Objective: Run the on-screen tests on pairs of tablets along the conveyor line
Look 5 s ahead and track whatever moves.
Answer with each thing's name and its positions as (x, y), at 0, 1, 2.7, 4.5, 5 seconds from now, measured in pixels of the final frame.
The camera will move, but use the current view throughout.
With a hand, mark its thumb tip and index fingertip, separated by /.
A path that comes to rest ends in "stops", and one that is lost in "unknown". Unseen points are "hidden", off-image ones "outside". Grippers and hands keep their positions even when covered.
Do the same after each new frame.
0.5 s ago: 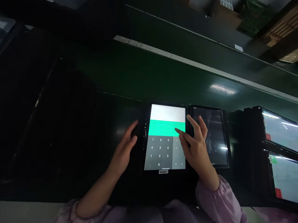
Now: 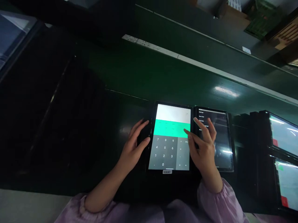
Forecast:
left hand: (149, 136)/(147, 123) (150, 132)/(150, 123) (159, 116)/(154, 108) (150, 129)/(145, 116) unknown
right hand: (190, 135)/(182, 132) (189, 135)/(182, 132) (249, 139)/(239, 134) (225, 143)/(219, 136) (219, 132)/(217, 123)

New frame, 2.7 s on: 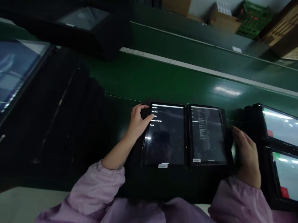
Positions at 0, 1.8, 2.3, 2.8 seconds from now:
left hand: (152, 115)/(147, 108) (142, 126)/(139, 115) unknown
right hand: (239, 130)/(231, 127) (212, 133)/(208, 128) (207, 125)/(205, 116) (209, 129)/(202, 128)

